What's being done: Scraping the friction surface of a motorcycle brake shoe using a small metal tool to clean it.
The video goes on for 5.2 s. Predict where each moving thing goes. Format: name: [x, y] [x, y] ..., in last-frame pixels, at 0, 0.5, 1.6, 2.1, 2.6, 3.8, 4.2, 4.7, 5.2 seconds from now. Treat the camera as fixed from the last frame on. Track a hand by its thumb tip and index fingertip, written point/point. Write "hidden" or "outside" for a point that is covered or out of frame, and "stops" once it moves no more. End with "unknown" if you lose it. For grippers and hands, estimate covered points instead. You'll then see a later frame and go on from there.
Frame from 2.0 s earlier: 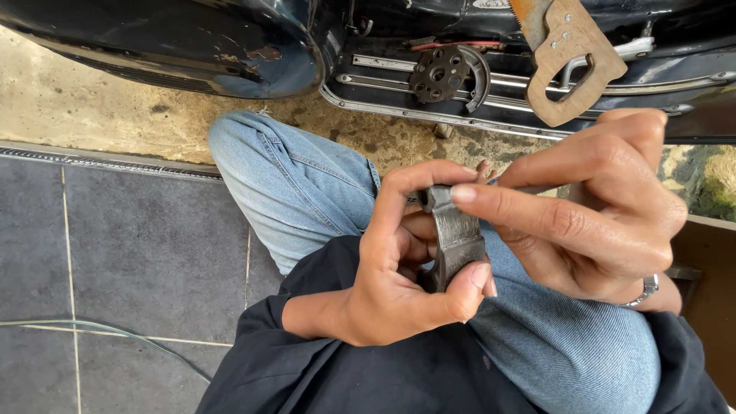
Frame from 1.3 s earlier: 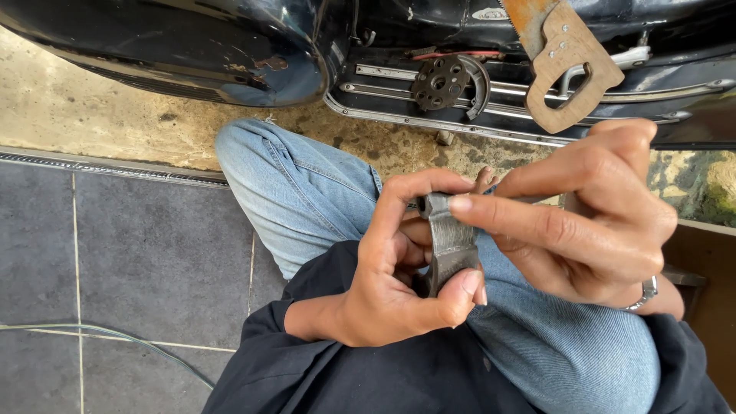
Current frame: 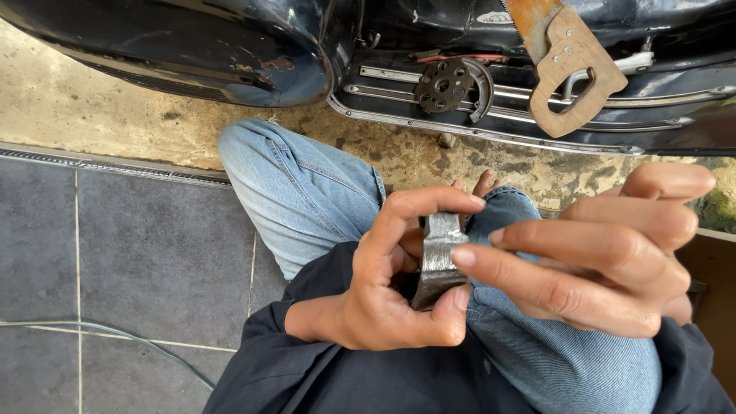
curved metal brake shoe: [440, 259] [435, 250] [431, 244] [441, 254] [441, 253] [438, 243] [437, 236] [433, 234] [438, 240]
left hand: [462, 300]/[463, 201] [459, 292]/[458, 197] [450, 279]/[453, 188] [461, 293]/[465, 200] [460, 288]/[463, 198] [459, 278]/[465, 187] [456, 273]/[463, 180] [454, 269]/[460, 179] [460, 278]/[466, 190]
right hand: [453, 254]/[458, 255] [462, 234]/[453, 249] [462, 228]/[453, 235] [479, 237]/[478, 243] [478, 249]/[475, 256] [471, 237]/[469, 240] [470, 238]/[461, 236] [464, 215]/[455, 225] [467, 237]/[452, 247]

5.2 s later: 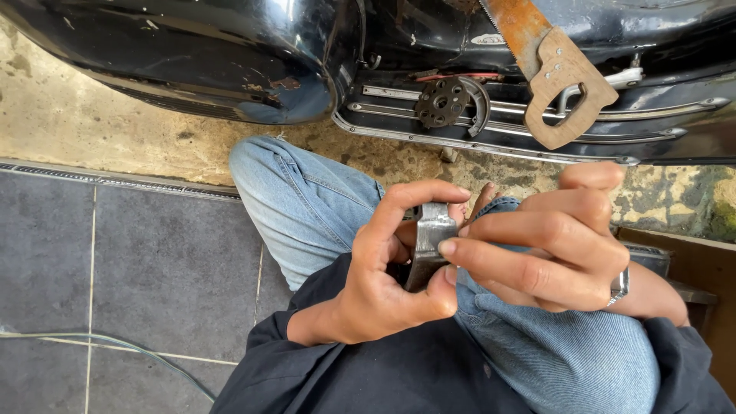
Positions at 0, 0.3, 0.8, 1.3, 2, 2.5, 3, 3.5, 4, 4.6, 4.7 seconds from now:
left hand: [453, 279]/[456, 196] [452, 280]/[458, 195] [454, 280]/[463, 196] [456, 282]/[467, 196] [463, 281]/[470, 196] [464, 287]/[473, 198] [464, 286]/[473, 196] [465, 287]/[476, 199] stops
right hand: [457, 239]/[444, 249] [455, 233]/[446, 239] [440, 241]/[440, 246] [448, 240]/[440, 246] [455, 245]/[438, 250] [458, 243]/[443, 244] [449, 260]/[441, 243] [452, 243]/[441, 248] [460, 250]/[443, 252] [449, 248]/[440, 261] [447, 250]/[441, 261]

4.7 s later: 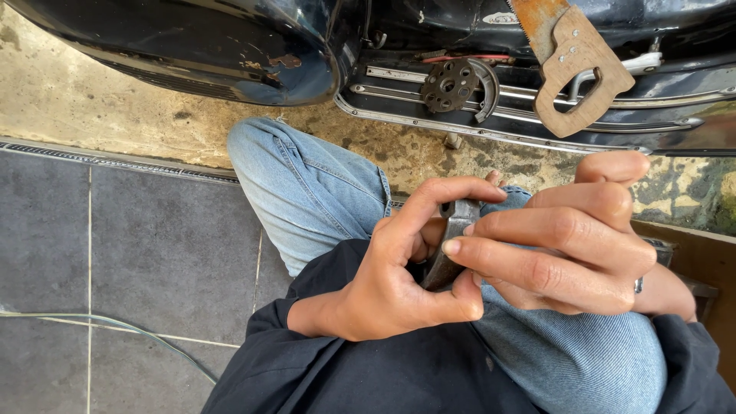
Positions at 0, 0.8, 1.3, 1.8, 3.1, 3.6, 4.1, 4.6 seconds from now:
curved metal brake shoe: [451, 244] [477, 261] [476, 265] [473, 259] [458, 238] [462, 242] [452, 239] [449, 237]
left hand: [475, 285]/[494, 192] [497, 297]/[509, 204] [496, 298]/[508, 207] [502, 286]/[496, 196] [485, 275]/[491, 182] [472, 268]/[488, 188] [472, 258]/[491, 193] [472, 257]/[485, 182]
right hand: [458, 244]/[451, 255] [526, 234]/[536, 231] [524, 241]/[536, 236] [491, 232]/[499, 232] [472, 232]/[468, 222] [481, 223]/[490, 217] [468, 247]/[467, 235] [457, 235]/[460, 231]

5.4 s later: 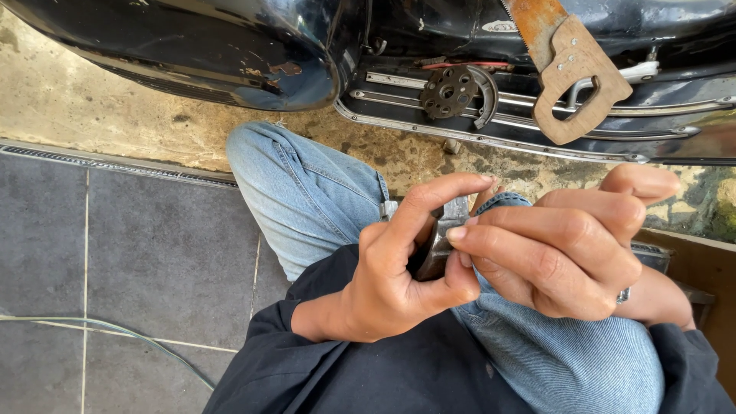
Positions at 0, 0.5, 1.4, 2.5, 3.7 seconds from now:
left hand: [468, 259]/[475, 180] [479, 264]/[477, 180] [496, 281]/[481, 176] [488, 274]/[462, 167] [490, 278]/[463, 170]
right hand: [455, 232]/[453, 231] [467, 233]/[467, 224] [472, 245]/[467, 238] [462, 258]/[456, 230] [467, 259]/[456, 238]

